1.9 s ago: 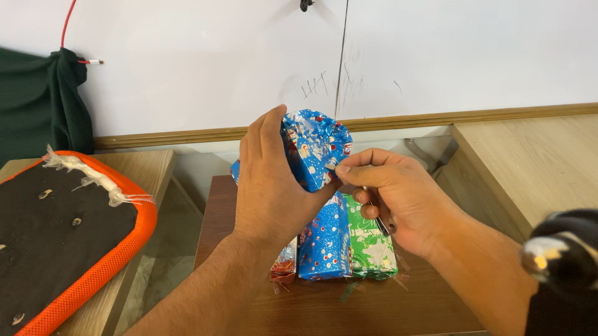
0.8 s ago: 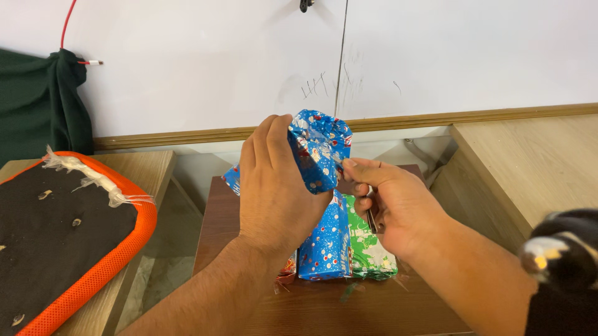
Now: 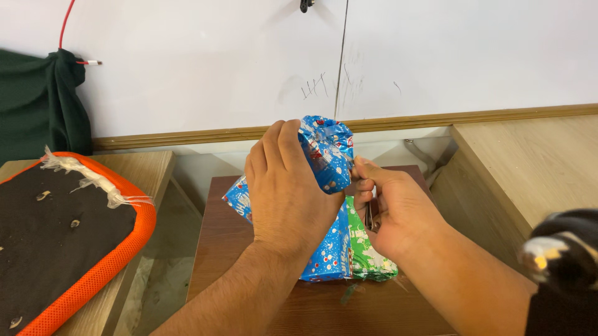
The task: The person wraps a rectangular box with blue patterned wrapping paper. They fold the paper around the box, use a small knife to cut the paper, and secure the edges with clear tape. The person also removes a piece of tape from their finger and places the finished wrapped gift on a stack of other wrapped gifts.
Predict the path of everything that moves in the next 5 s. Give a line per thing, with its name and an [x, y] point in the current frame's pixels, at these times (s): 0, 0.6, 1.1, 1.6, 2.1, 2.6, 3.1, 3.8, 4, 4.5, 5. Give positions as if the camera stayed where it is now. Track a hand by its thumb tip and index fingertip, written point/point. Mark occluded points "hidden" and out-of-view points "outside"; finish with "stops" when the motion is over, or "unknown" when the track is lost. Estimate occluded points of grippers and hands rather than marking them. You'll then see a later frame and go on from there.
blue patterned gift box with birthday print: [294, 171] [294, 162] [294, 168] [298, 161] [300, 162] [300, 162] [298, 170] [287, 178] [287, 180] [289, 185] [294, 176]
small folding knife with black handle: [368, 203] [371, 194] [367, 192] [375, 164] [372, 185] [371, 180] [373, 168] [369, 177] [374, 174] [383, 179] [386, 163]
left hand: [338, 182]/[294, 121] [335, 179]/[289, 114] [352, 172]/[290, 113] [337, 176]/[288, 111] [337, 180]/[283, 115] [342, 181]/[283, 115] [340, 185]/[285, 123] [343, 189]/[299, 123] [343, 190]/[306, 124] [339, 193]/[306, 126] [330, 184]/[274, 124]
right hand: [362, 160]/[354, 163] [351, 154]/[355, 156] [362, 141]/[362, 151] [356, 159]/[349, 153] [354, 158]/[357, 164] [354, 170]/[350, 163] [359, 164]/[347, 158] [349, 176]/[345, 178] [349, 173]/[348, 177] [363, 171]/[359, 176] [373, 164]/[369, 162]

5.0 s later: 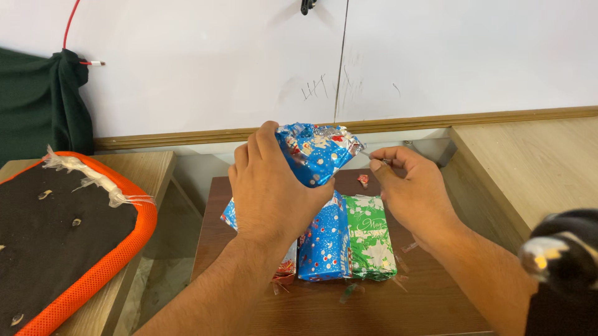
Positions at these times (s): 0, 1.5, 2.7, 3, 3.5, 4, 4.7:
blue patterned gift box with birthday print: [294, 175] [303, 208] [280, 218] [284, 222] [284, 224] [294, 217] [329, 178]
small folding knife with black handle: [385, 163] [384, 183] [421, 191] [419, 195] [429, 195] [432, 189] [395, 181]
piece of clear tape with blue scraps: hidden hidden [399, 188] [397, 201] [403, 192] [411, 164] hidden
left hand: [329, 183]/[274, 124] [337, 217]/[291, 158] [308, 210]/[260, 166] [317, 217]/[268, 174] [317, 221]/[270, 173] [324, 220]/[278, 162] [331, 215]/[304, 133]
right hand: [372, 164]/[369, 163] [356, 176]/[359, 166] [406, 185]/[397, 182] [403, 193]/[400, 186] [408, 191]/[414, 184] [409, 162]/[406, 175] [374, 172]/[363, 167]

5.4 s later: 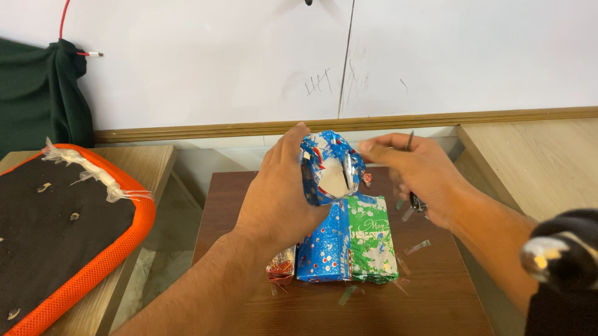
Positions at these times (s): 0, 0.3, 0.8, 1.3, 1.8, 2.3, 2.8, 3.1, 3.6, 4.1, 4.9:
blue patterned gift box with birthday print: [327, 168] [323, 172] [329, 182] [331, 192] [332, 195] [342, 178] [321, 172] [319, 169] [306, 149] [306, 135] [315, 138]
small folding knife with black handle: [412, 179] [386, 163] [384, 167] [390, 161] [396, 155] [402, 149] [396, 162] [395, 163] [401, 161] [401, 177] [401, 145]
left hand: [332, 203]/[305, 123] [324, 212]/[320, 135] [328, 224]/[320, 140] [320, 234]/[328, 137] [308, 229]/[340, 143] [310, 191]/[292, 188] [301, 154]/[308, 174] [300, 152]/[304, 170] [300, 134]/[268, 152] [307, 138]/[274, 135] [305, 140]/[294, 136]
right hand: [364, 149]/[362, 153] [342, 178]/[346, 155] [353, 170]/[353, 161] [346, 180]/[337, 154] [368, 179]/[343, 158] [371, 142]/[372, 144] [354, 161]/[354, 140] [367, 162]/[362, 148] [355, 168]/[363, 142] [379, 135]/[370, 142] [392, 120]/[376, 103]

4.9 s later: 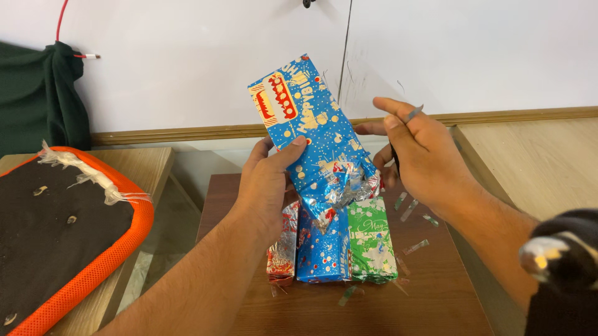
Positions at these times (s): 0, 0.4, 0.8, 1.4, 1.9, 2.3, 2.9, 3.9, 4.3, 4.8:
blue patterned gift box with birthday print: [313, 138] [312, 138] [319, 138] [318, 150] [277, 138] [282, 145] [308, 152] [305, 132] [296, 126] [293, 131]
small folding knife with black handle: [399, 145] [389, 117] [386, 132] [378, 139] [374, 143] [380, 157] [351, 162] [394, 113] [364, 154] [366, 146]
left hand: [302, 140]/[292, 135] [302, 140]/[294, 136] [306, 138]/[308, 132] [301, 130]/[302, 138] [267, 125]/[268, 134] [276, 127]/[271, 138] [339, 139]/[277, 139] [346, 161]/[271, 103] [345, 152]/[257, 93] [342, 154]/[267, 88]
right hand: [390, 120]/[374, 103] [386, 118]/[368, 108] [369, 120]/[356, 128] [375, 121]/[353, 121] [372, 134]/[365, 147] [352, 135]/[359, 150] [322, 188]/[348, 133] [388, 110]/[370, 103] [351, 154]/[340, 135] [346, 156]/[355, 130]

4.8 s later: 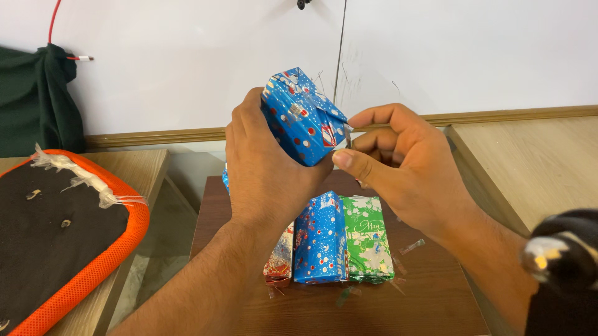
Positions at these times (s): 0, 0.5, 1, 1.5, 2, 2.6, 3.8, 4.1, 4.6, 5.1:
blue patterned gift box with birthday print: [290, 133] [288, 135] [287, 139] [289, 139] [290, 144] [288, 149] [292, 148] [293, 147] [297, 147] [299, 146]
small folding knife with black handle: [363, 147] [379, 148] [379, 141] [369, 140] [373, 161] [370, 159] [364, 149] [365, 150] [372, 146] [371, 147]
left hand: [339, 155]/[263, 89] [339, 154]/[265, 91] [332, 167]/[269, 91] [333, 166]/[267, 92] [333, 167]/[276, 95] [332, 172]/[272, 101] [334, 170]/[270, 99] [338, 172]/[272, 101] [343, 171]/[281, 100] [346, 173]/[277, 104]
right hand: [343, 157]/[352, 131] [344, 152]/[339, 140] [346, 142]/[345, 140] [358, 136]/[350, 130] [354, 145]/[347, 131] [349, 154]/[343, 150] [346, 152]/[337, 139] [357, 154]/[346, 143] [353, 145]/[344, 136] [354, 152]/[342, 143]

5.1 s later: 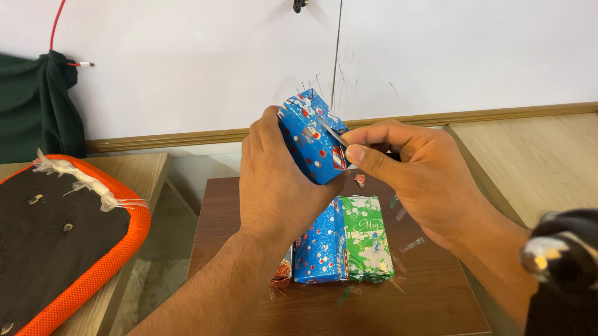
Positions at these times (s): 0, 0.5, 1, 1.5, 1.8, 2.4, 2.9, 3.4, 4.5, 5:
blue patterned gift box with birthday print: [299, 149] [303, 151] [302, 158] [303, 169] [301, 176] [324, 206] [280, 175] [282, 173] [276, 198] [296, 208]
small folding knife with black handle: [369, 149] [377, 152] [376, 152] [383, 154] [387, 163] [394, 172] [386, 184] [393, 189] [414, 237] [421, 248]
left hand: [345, 175]/[277, 108] [354, 181]/[283, 107] [352, 184]/[284, 113] [352, 195]/[300, 121] [352, 208]/[311, 127] [365, 224]/[323, 144] [321, 191]/[321, 115] [316, 190]/[337, 118] [317, 228]/[304, 150] [341, 238]/[327, 158]
right hand: [353, 155]/[341, 146] [349, 156]/[340, 146] [351, 153]/[342, 145] [364, 155]/[352, 145] [370, 162]/[358, 155] [379, 160]/[364, 158] [381, 163]/[364, 163] [388, 176]/[373, 174] [422, 248]/[415, 231] [384, 181]/[374, 178]

